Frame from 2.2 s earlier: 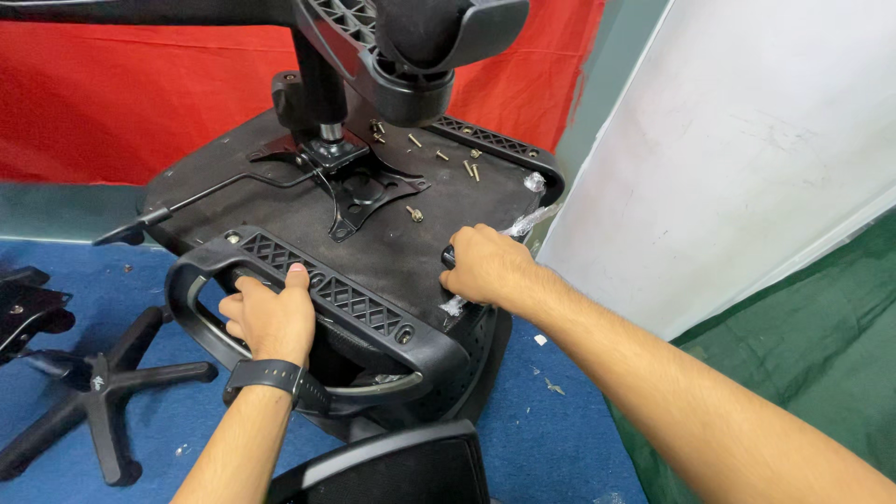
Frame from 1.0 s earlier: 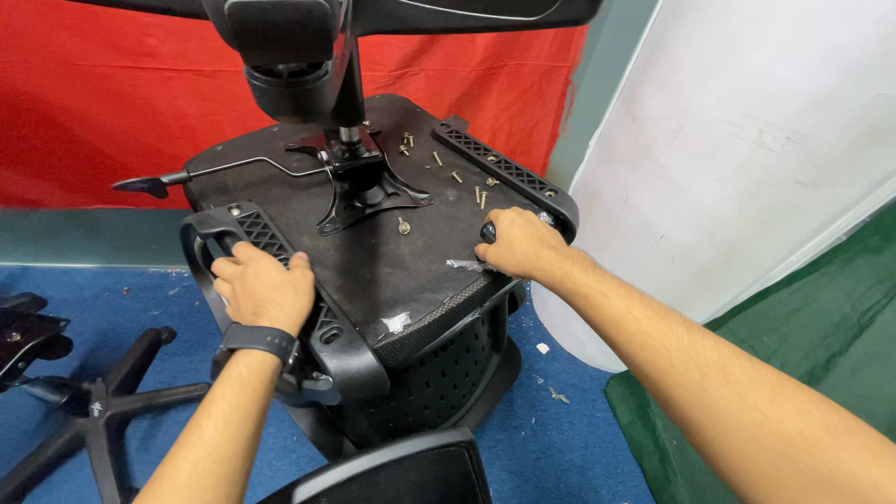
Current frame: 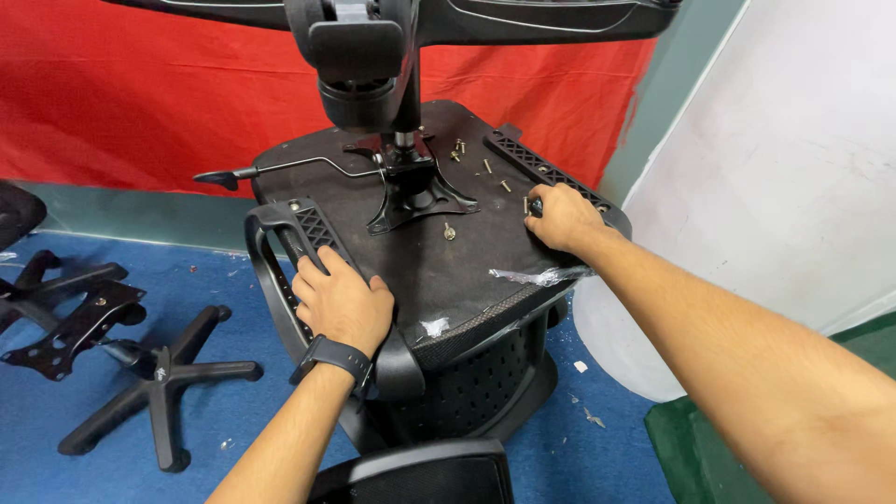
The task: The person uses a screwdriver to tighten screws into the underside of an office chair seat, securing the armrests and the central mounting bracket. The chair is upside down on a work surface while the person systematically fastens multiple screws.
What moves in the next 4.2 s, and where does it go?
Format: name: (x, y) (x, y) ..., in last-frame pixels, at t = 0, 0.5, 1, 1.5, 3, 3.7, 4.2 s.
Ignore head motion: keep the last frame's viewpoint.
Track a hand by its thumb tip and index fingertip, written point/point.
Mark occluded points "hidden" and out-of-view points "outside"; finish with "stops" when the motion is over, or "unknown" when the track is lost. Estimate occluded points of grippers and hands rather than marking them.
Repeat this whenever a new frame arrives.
black-handled screwdriver: (536, 207) (545, 203) (548, 194) (459, 259) (397, 324) (404, 312) (398, 323)
black office chair: (427, 231) (426, 231) (425, 232) (416, 232) (394, 238) stops
black loop armrest: (329, 280) (329, 279) (336, 288) (337, 294) (325, 298) stops
metal screw: (525, 206) (525, 206) (529, 223) (423, 302) hidden hidden hidden
left hand: (378, 283)/(318, 251) (367, 272)/(295, 282) (368, 289)/(322, 310) (383, 309)/(395, 326) (391, 318)/(393, 343) stops
right hand: (528, 222)/(534, 198) (529, 226)/(547, 194) (532, 211)/(539, 205) (434, 291)/(435, 280) (388, 358)/(398, 329) (397, 345)/(411, 331) (390, 348)/(404, 332)

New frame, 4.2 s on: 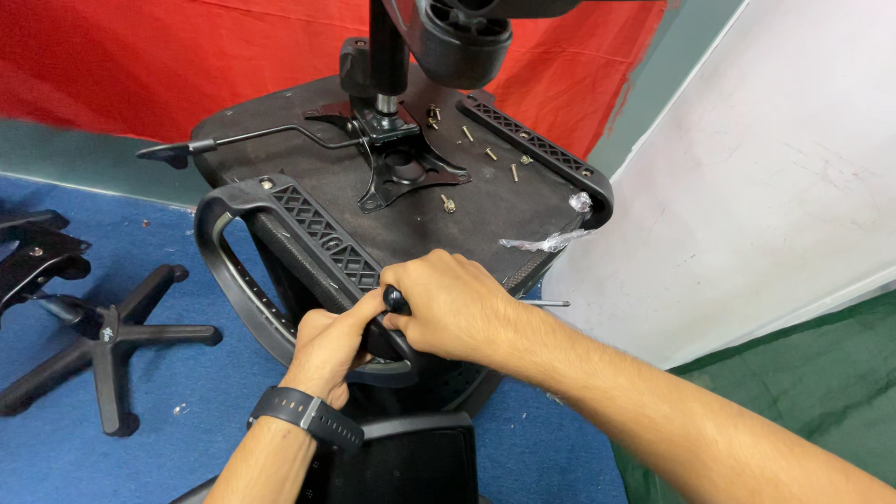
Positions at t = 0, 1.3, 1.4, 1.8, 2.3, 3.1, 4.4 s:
black-handled screwdriver: (396, 300) (415, 253) (408, 278) (412, 292) (424, 286) (407, 291) (402, 303)
left hand: (384, 291)/(388, 318) (381, 287)/(387, 315) (383, 287)/(388, 317) (382, 288)/(390, 309) (400, 344)/(394, 316) (409, 344)/(392, 311) (409, 339)/(403, 314)
right hand: (388, 324)/(402, 309) (411, 288)/(409, 263) (390, 306)/(402, 287) (406, 312)/(402, 297) (414, 312)/(415, 299) (413, 312)/(412, 303) (390, 325)/(404, 298)

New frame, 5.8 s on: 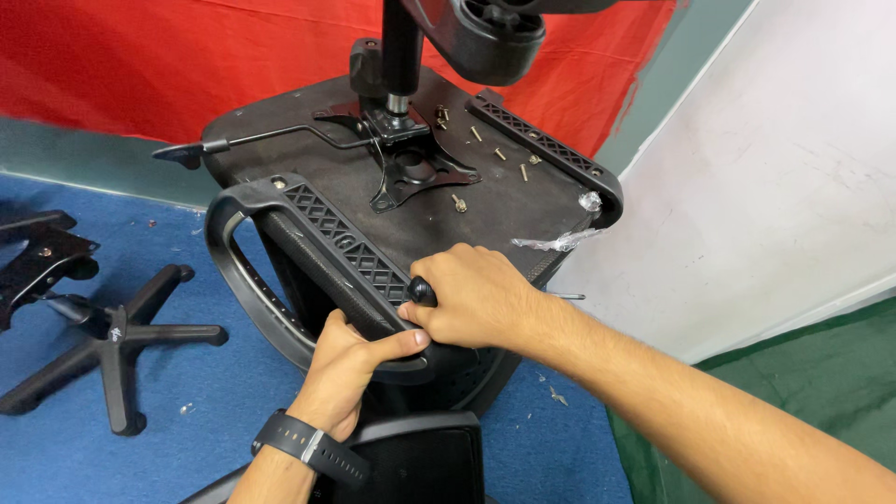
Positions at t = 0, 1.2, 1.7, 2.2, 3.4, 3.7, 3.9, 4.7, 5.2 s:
black-handled screwdriver: (421, 291) (419, 302) (421, 297) (418, 297) (417, 300) (423, 299) (416, 301) (427, 252) (454, 216)
left hand: (422, 338)/(420, 319) (420, 334)/(419, 317) (418, 334)/(418, 320) (419, 333)/(419, 315) (419, 334)/(417, 314) (419, 336)/(417, 317) (420, 331)/(416, 312) (420, 333)/(412, 321) (419, 318)/(411, 318)
right hand: (405, 317)/(427, 302) (416, 320)/(425, 306) (402, 319)/(422, 286) (402, 317)/(442, 302) (413, 320)/(424, 298) (400, 324)/(449, 315) (415, 321)/(424, 294) (440, 293)/(426, 250) (411, 241)/(415, 177)

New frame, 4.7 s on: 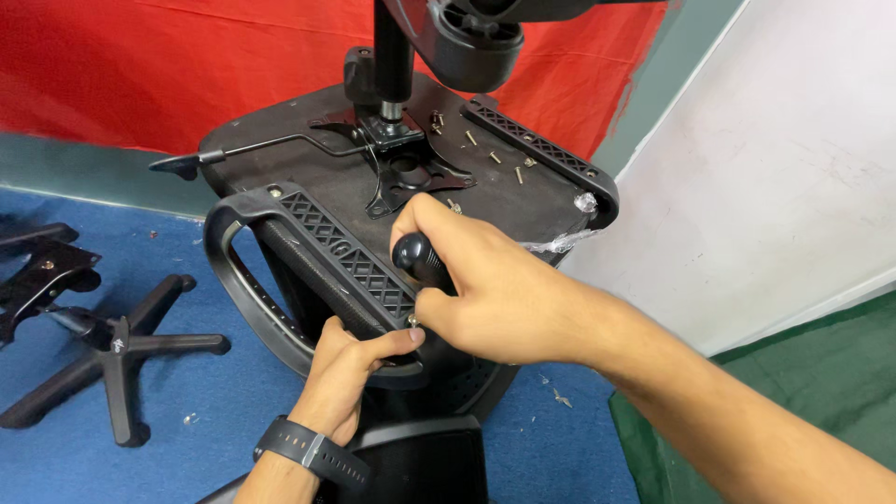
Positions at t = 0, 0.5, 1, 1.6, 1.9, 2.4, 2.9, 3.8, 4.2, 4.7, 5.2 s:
black-handled screwdriver: (420, 259) (443, 224) (449, 224) (436, 209) (424, 207) (425, 202) (417, 274) (428, 250) (432, 255) (435, 254) (439, 260)
black office chair: (409, 203) (409, 203) (409, 203) (409, 203) (409, 203) (409, 203) (409, 215) stops
left hand: (417, 339)/(409, 328) (416, 325)/(409, 324) (411, 323)/(396, 330) (410, 329)/(395, 333) (410, 329)/(396, 336) (408, 325)/(395, 338) (403, 325)/(389, 337) (411, 330)/(417, 338) stops
right hand: (434, 300)/(419, 257) (401, 249)/(403, 186) (410, 234)/(425, 181) (400, 221)/(417, 164) (407, 219)/(407, 150) (410, 219)/(405, 144) (399, 203)/(403, 170) (402, 193)/(437, 178) (393, 232)/(449, 201) (396, 220)/(444, 194) (418, 230)/(468, 208)

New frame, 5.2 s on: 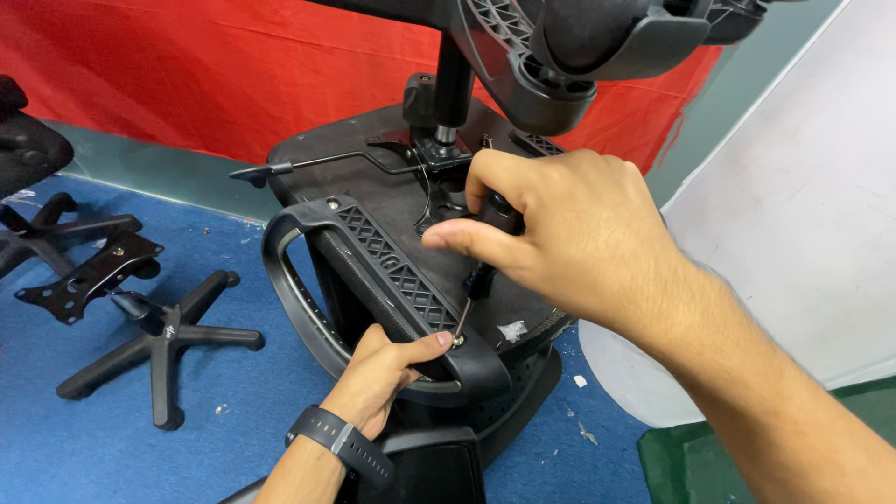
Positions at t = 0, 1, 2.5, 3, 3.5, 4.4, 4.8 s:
right hand: (466, 243)/(513, 224) (467, 243)/(506, 207) (460, 243)/(505, 222) (483, 222)/(503, 198) (474, 225)/(483, 180) (464, 222)/(485, 186) (479, 218)/(479, 179)

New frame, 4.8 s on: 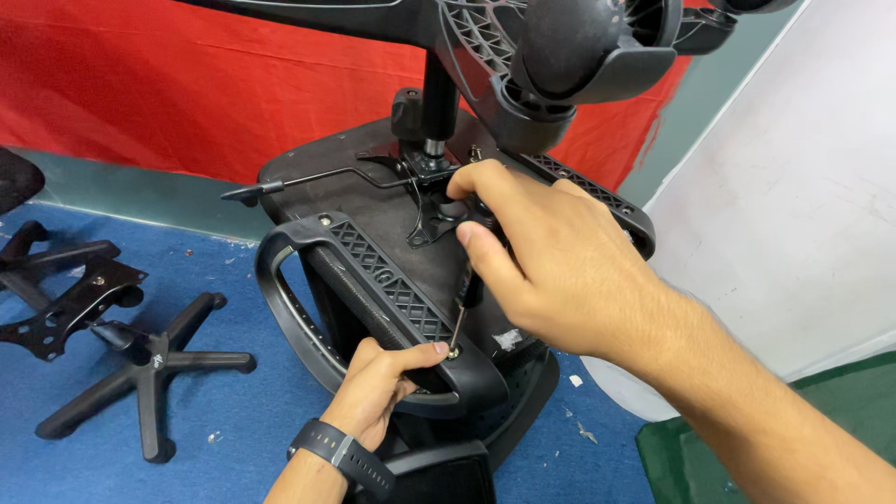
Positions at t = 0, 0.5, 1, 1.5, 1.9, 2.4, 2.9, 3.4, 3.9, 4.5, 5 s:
black-handled screwdriver: (469, 280) (444, 289) (426, 293) (415, 284) (405, 238) (385, 233) (388, 226) (402, 272) (402, 266) (421, 263) (447, 253)
black loop armrest: (370, 295) (362, 288) (359, 281) (354, 274) (354, 275) (358, 275) (357, 276) (358, 275) (358, 274) (362, 274) (365, 271)
metal screw: (452, 353) (435, 348) (422, 345) (405, 341) (400, 342) (401, 341) (395, 341) (397, 340) (398, 339) (404, 342) (410, 337)
left hand: (441, 349)/(433, 359) (425, 339)/(419, 347) (410, 330)/(413, 332) (396, 324)/(392, 327) (397, 325)/(398, 324) (399, 322)/(397, 321) (398, 322)/(394, 320) (398, 320)/(393, 322) (400, 318)/(389, 320) (401, 319)/(386, 319) (404, 319)/(378, 317)
right hand: (460, 234)/(459, 194) (425, 233)/(429, 199) (404, 237)/(408, 209) (398, 234)/(401, 202) (394, 254)/(393, 218) (380, 251)/(383, 223) (382, 240)/(382, 211) (395, 215)/(390, 184) (398, 226)/(395, 191) (418, 214)/(413, 188) (456, 220)/(455, 182)

